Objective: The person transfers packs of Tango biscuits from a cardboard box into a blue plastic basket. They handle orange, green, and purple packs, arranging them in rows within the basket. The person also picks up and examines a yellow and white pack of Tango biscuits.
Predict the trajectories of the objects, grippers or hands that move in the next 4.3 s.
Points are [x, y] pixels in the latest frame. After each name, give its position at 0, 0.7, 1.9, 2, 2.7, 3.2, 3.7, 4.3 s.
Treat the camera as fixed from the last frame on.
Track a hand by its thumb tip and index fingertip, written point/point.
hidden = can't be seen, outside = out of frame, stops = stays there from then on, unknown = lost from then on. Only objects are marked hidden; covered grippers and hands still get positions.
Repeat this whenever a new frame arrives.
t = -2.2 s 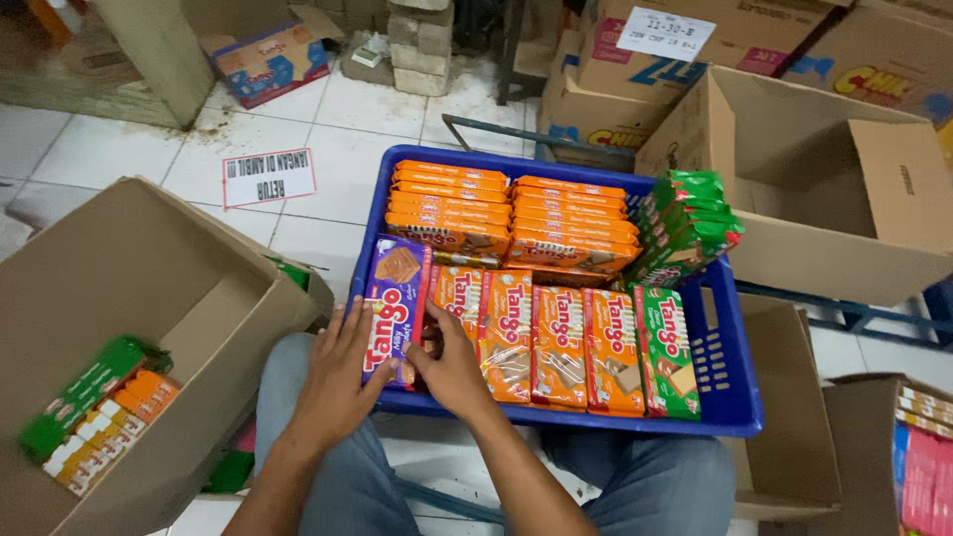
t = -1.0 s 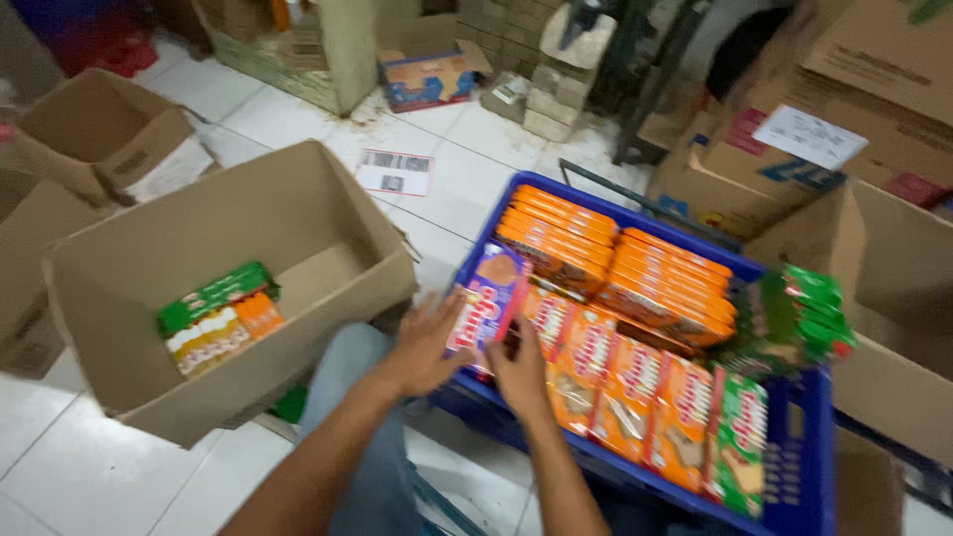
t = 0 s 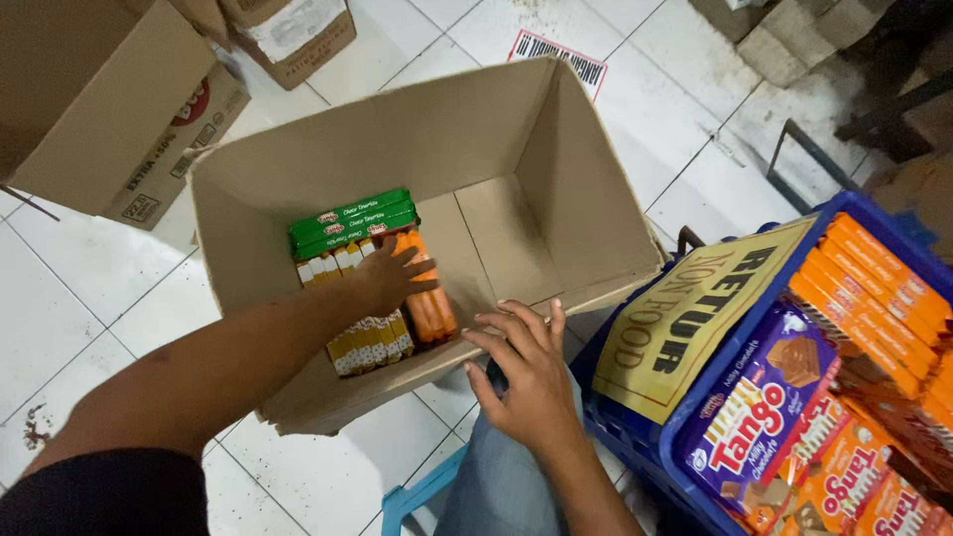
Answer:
bunch of orange Tango packs: [423, 290] [453, 270] [803, 447] [802, 448] [797, 453] [806, 461] [821, 460] [821, 460]
left hand: [401, 314]/[440, 292] [424, 270]/[453, 249] [786, 507]/[789, 421] [786, 508]/[786, 421] [771, 504]/[775, 418] [770, 529]/[791, 456] outside/[601, 490] [365, 314]/[398, 299]
right hand: [469, 369]/[466, 344] [495, 374]/[502, 348] [832, 501]/[879, 489] [831, 503]/[875, 488] outside/[892, 520] outside/[897, 526] outside [491, 408]/[495, 370]

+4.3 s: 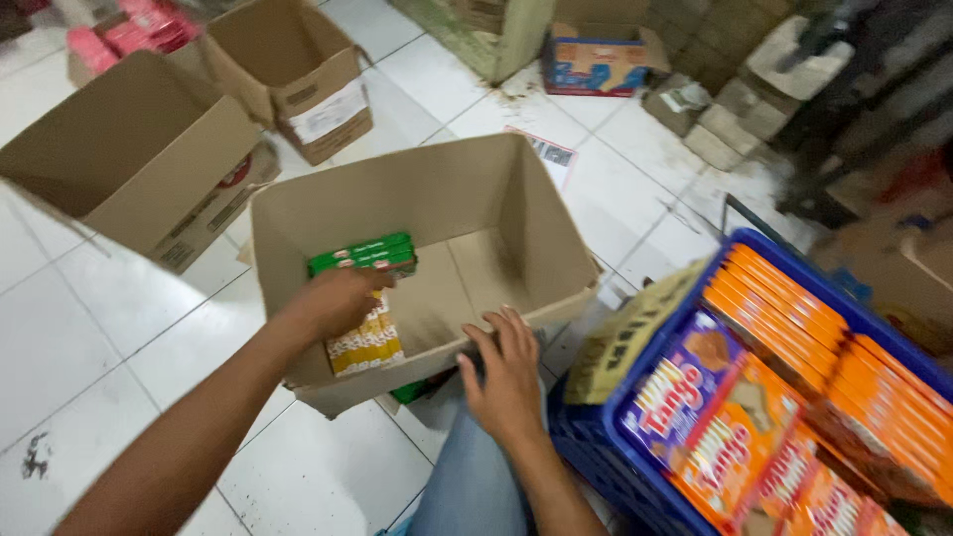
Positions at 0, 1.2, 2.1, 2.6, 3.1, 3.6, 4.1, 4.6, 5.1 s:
yellow and white Tango packs: [378, 333] [379, 344] [424, 302] [421, 281] [423, 295] [418, 288] [423, 288] [413, 288] [406, 299]
left hand: [368, 310]/[394, 302] [389, 338]/[399, 333] [406, 292]/[418, 282] [423, 268]/[415, 272] [420, 280]/[418, 269] [412, 255]/[411, 253] [431, 258]/[420, 266] [417, 255]/[401, 263] [408, 274]/[389, 271]

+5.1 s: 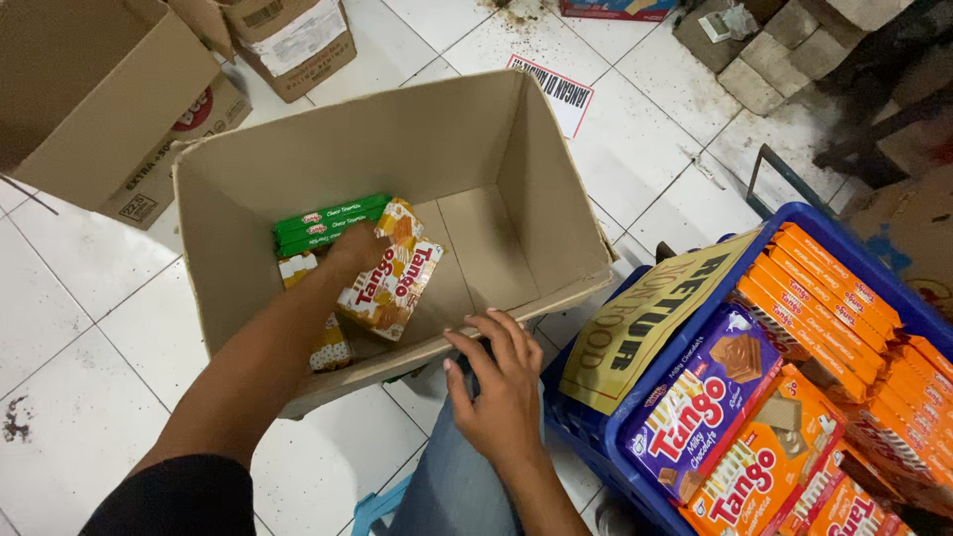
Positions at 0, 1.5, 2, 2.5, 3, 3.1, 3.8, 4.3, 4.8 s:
yellow and white Tango packs: [390, 271] [416, 269] [426, 269] [459, 224] outside outside outside outside outside
yellow and white Tango pack: hidden hidden hidden [388, 224] outside outside outside outside outside
left hand: [392, 242]/[372, 237] [427, 320]/[389, 272] [437, 300]/[409, 253] [455, 302]/[467, 228] outside outside outside outside outside
right hand: [451, 368]/[447, 342] [458, 369]/[456, 344] [458, 368]/[456, 341] [551, 461]/[591, 377] outside outside outside outside outside

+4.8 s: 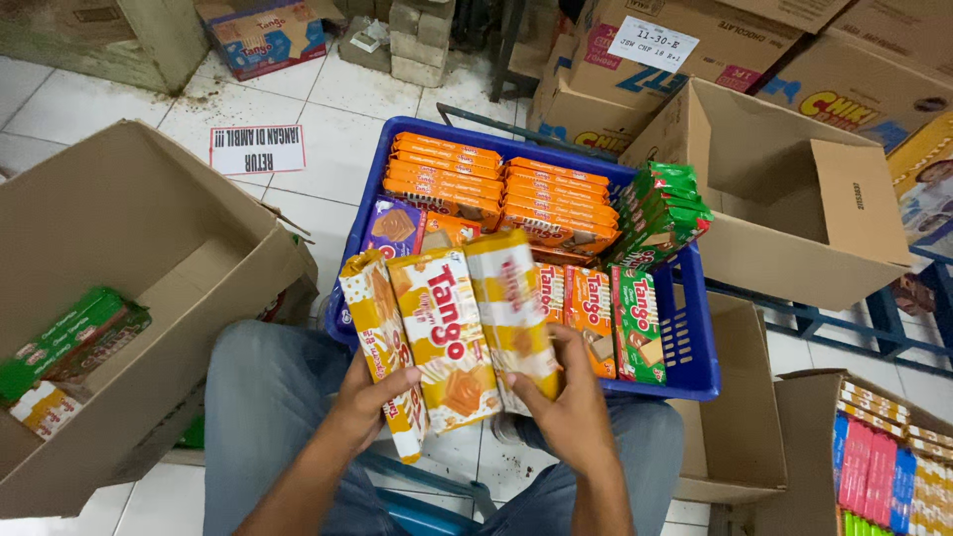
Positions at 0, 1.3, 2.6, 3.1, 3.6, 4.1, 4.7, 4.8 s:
yellow and white Tango packs: [479, 331] [464, 362] [447, 350] [466, 381] [427, 396] [437, 380] [478, 354] [487, 352]
yellow and white Tango pack: [384, 354] [383, 376] [369, 376] [337, 388] [336, 385] [361, 381] [368, 376] [375, 370]
left hand: [418, 381]/[410, 329] [405, 413]/[418, 378] [383, 416]/[402, 383] [315, 414]/[371, 357] [312, 423]/[362, 376] [373, 419]/[397, 372] [368, 395]/[397, 347] [368, 388]/[407, 339]
right hand: [504, 388]/[533, 342] [473, 392]/[495, 357] [451, 419]/[481, 349] [526, 399]/[503, 353] [480, 406]/[449, 355] [467, 390]/[460, 350] [501, 405]/[492, 354] [512, 401]/[498, 357]

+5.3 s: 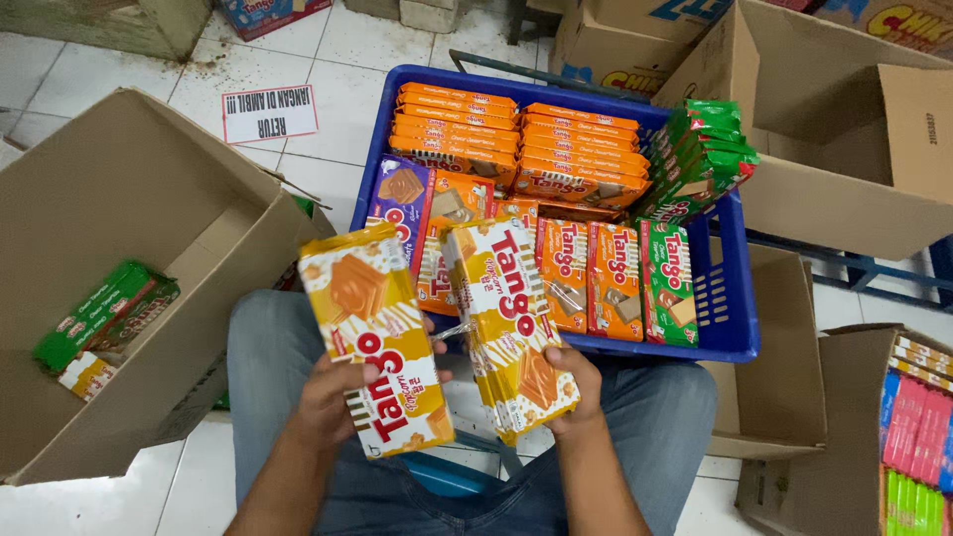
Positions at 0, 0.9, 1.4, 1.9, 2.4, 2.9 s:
yellow and white Tango packs: [511, 325] [514, 323] [539, 309] [550, 302] [513, 297] [441, 321]
yellow and white Tango pack: [377, 339] [383, 341] [416, 293] [422, 308] [444, 321] [404, 329]
left hand: [375, 382]/[419, 329] [374, 352]/[338, 290] [397, 364]/[419, 335] [408, 344]/[423, 359] [437, 362]/[447, 369] [445, 389]/[441, 380]
right hand: [548, 361]/[515, 329] [549, 366]/[528, 323] [573, 358]/[546, 327] [567, 363]/[568, 300] [517, 375]/[542, 303] [453, 387]/[467, 322]

